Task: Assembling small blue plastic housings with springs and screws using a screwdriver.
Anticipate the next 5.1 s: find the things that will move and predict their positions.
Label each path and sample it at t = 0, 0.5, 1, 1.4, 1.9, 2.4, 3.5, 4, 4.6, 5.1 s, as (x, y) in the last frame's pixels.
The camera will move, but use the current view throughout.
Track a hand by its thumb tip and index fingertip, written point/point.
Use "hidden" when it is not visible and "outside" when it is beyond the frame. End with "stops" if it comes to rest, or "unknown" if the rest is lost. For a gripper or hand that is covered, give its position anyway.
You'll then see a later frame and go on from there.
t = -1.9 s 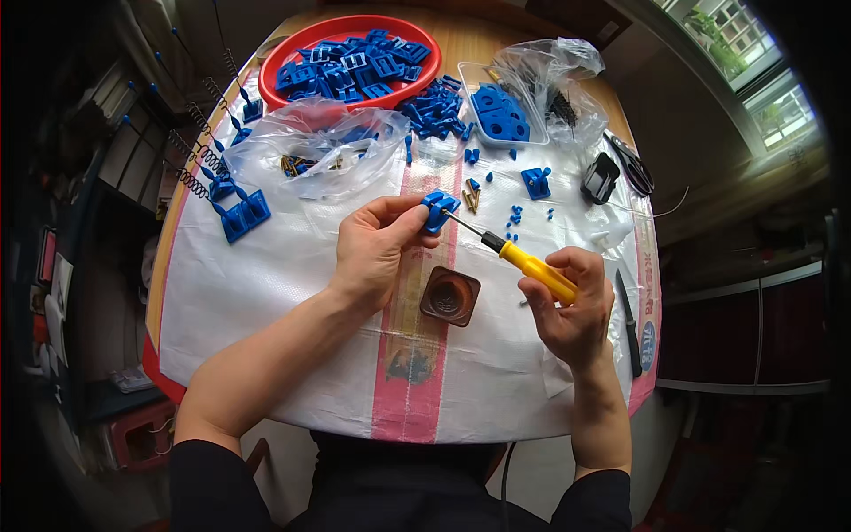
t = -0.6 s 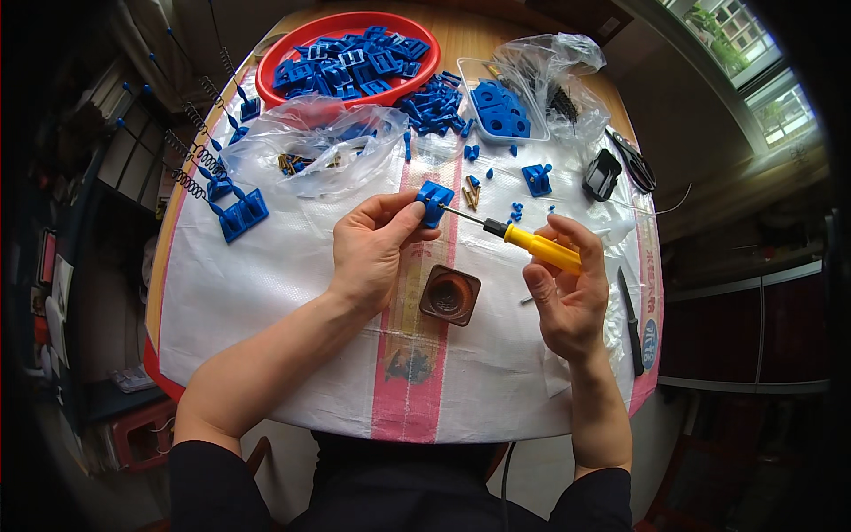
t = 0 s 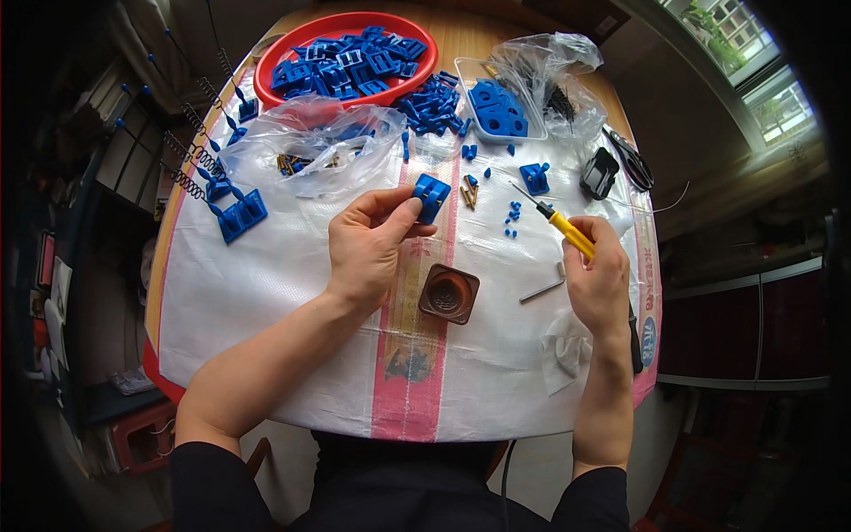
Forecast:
blue plastic housing: (429, 197) (471, 233) (475, 240) (436, 206) (435, 224) (440, 230) stops
small brass screw: hidden hidden (483, 257) (497, 256) (495, 259) (498, 262) (488, 249) (493, 243) (460, 230) (456, 231)
small blue plastic lever: (404, 144) (404, 144) (404, 144) (404, 144) (404, 144) (404, 144) (470, 234) (434, 189) (442, 208) (445, 210)
left hand: (415, 203)/(416, 190) (449, 252)/(458, 229) (454, 253)/(462, 231) (424, 208)/(425, 197) (424, 226)/(422, 216) (397, 193)/(402, 172) (470, 236)/(473, 229) (434, 204)/(436, 195) (438, 219)/(442, 207) (440, 217)/(442, 208)
right hand: (572, 242)/(576, 226) (507, 258)/(522, 235) (490, 267)/(499, 258) (512, 263)/(520, 261) (511, 265)/(516, 264) (512, 267)/(519, 268) (499, 267)/(506, 259) (507, 252)/(508, 243) (474, 238)/(471, 231) (468, 237)/(465, 231)

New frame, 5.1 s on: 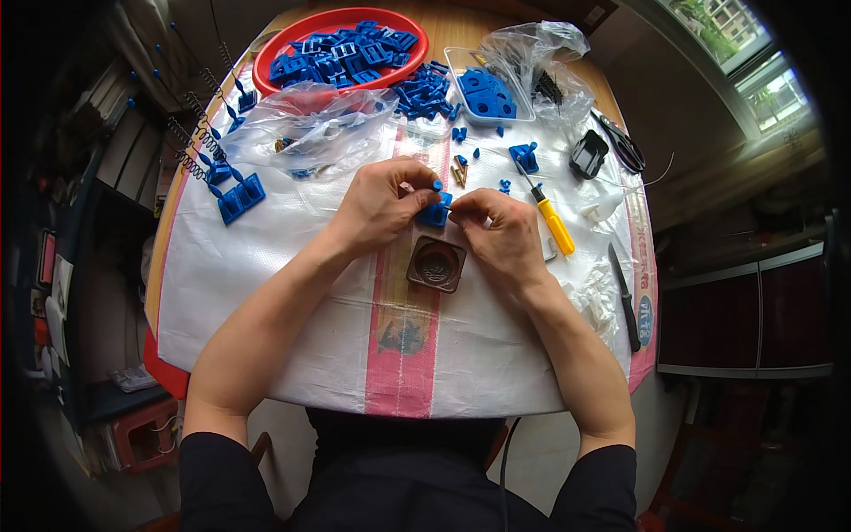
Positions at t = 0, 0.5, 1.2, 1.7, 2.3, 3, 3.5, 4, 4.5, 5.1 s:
blue plastic housing: (435, 210) (436, 219) (441, 222) (444, 227) (438, 216) (435, 220) (434, 219) (434, 222) (435, 223) (438, 215)
left hand: (433, 195)/(435, 187) (431, 203)/(436, 192) (438, 203)/(446, 188) (439, 209)/(448, 194) (436, 198)/(444, 182) (436, 202)/(449, 188) (432, 201)/(442, 189) (437, 202)/(447, 192) (437, 206)/(447, 198) (423, 209)/(458, 172)
right hand: (461, 213)/(457, 207) (452, 223)/(456, 219) (457, 222)/(467, 218) (455, 227)/(460, 211) (454, 217)/(463, 214) (453, 218)/(457, 214) (451, 220)/(458, 215) (453, 229)/(461, 218) (446, 236)/(464, 231) (455, 221)/(468, 218)

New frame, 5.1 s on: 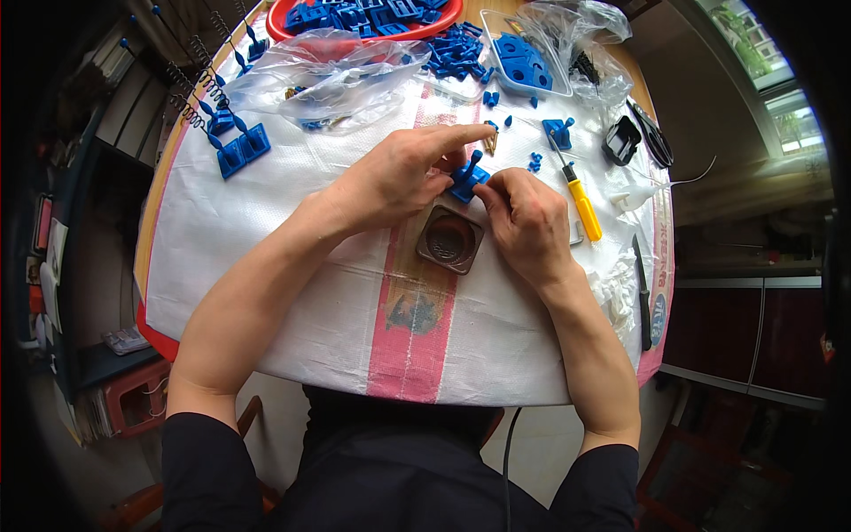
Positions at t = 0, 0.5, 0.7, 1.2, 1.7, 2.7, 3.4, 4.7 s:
blue plastic housing: (467, 182) (488, 157) (488, 166) (487, 172) (483, 168) (489, 160) stops
small blue plastic lever: (472, 164) (490, 150) (500, 159) (489, 159) (478, 156) (482, 162) hidden hidden
left hand: (449, 174)/(492, 138) (478, 166)/(496, 137) (478, 173)/(498, 150) (483, 173)/(494, 157) (479, 166)/(481, 161) (477, 160)/(484, 154) (479, 169)/(487, 158) (478, 183)/(501, 122)
right hand: (482, 191)/(496, 189) (500, 175)/(515, 174) (502, 178)/(509, 180) (501, 183)/(507, 182) (498, 188)/(503, 178) (498, 184)/(503, 177) (503, 180)/(507, 185) (496, 188)/(508, 190)

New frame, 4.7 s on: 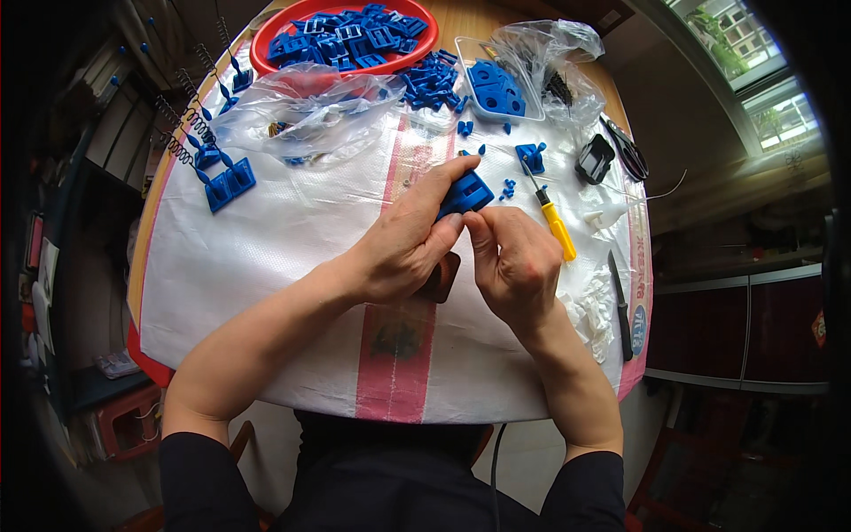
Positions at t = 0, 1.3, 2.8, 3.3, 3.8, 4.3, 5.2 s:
small blue plastic lever: hidden (479, 209) (441, 228) (441, 231) (452, 234) (443, 227) (432, 202)
left hand: (453, 215)/(473, 156) (429, 192)/(464, 149) (444, 196)/(453, 189) (442, 205)/(459, 189) (437, 201)/(443, 195) (442, 205)/(451, 194) (446, 210)/(443, 177)
right hand: (469, 219)/(481, 221) (508, 200)/(497, 178) (470, 222)/(488, 196) (469, 227)/(481, 196) (476, 222)/(479, 192) (469, 226)/(482, 194) (477, 214)/(490, 191)

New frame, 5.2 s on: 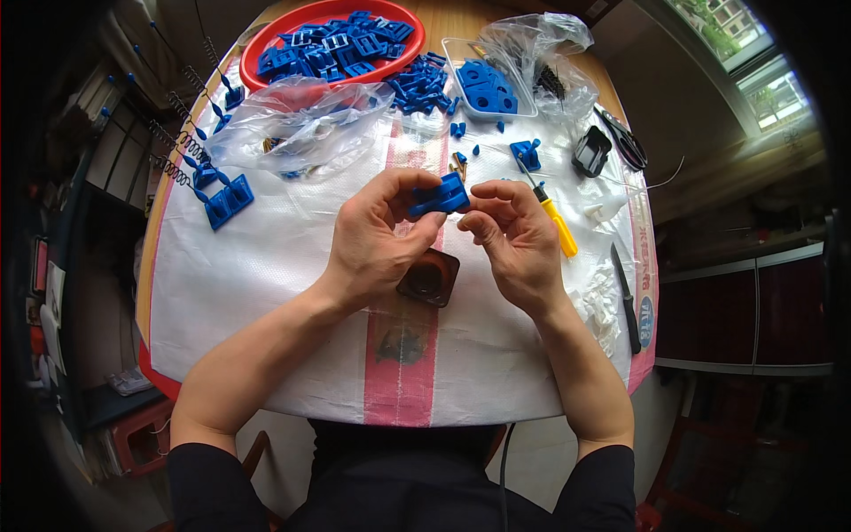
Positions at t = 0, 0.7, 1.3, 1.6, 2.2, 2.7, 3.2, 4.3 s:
yellow-handled screwdriver: (551, 210) (568, 214) (488, 232) (483, 233) (481, 230) (470, 231) (470, 233) (466, 238)
blue plastic housing: (448, 196) (410, 169) (414, 181) stops
small blue plastic lever: (423, 207) (405, 196) (392, 187) (394, 187) (390, 191) (386, 188) (388, 190) (393, 190)
left hand: (437, 214)/(432, 182) (399, 171)/(404, 164) (412, 187)/(410, 178) (414, 187)/(413, 178) (410, 189)/(406, 177) (407, 184)/(400, 173) stops
right hand: (468, 216)/(480, 192) (580, 219)/(591, 216) (504, 257)/(519, 237) (496, 259)/(509, 240) (488, 266)/(518, 240) (476, 271)/(509, 250) (479, 267)/(510, 245) (474, 272)/(501, 252)

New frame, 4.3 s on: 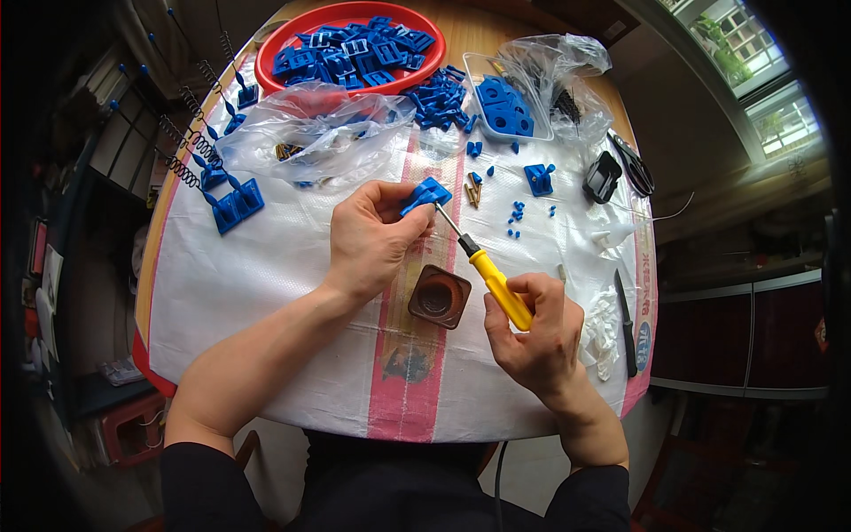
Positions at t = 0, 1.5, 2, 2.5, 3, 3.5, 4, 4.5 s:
yellow-handled screwdriver: (483, 263) (491, 254) (485, 255) (480, 258) (481, 262) (486, 262) (489, 255) (499, 258)
left hand: (427, 208)/(416, 193) (421, 203)/(413, 187) (421, 201)/(413, 189) (418, 205)/(409, 191) (418, 206)/(409, 187) (421, 209)/(409, 187) (422, 211)/(409, 187) (410, 194)/(412, 191)
right hand: (488, 297)/(516, 279) (500, 282)/(522, 276) (494, 291)/(518, 275) (491, 289)/(513, 276) (484, 293)/(502, 285) (495, 284)/(509, 292) (514, 261)/(496, 296) (500, 272)/(504, 263)

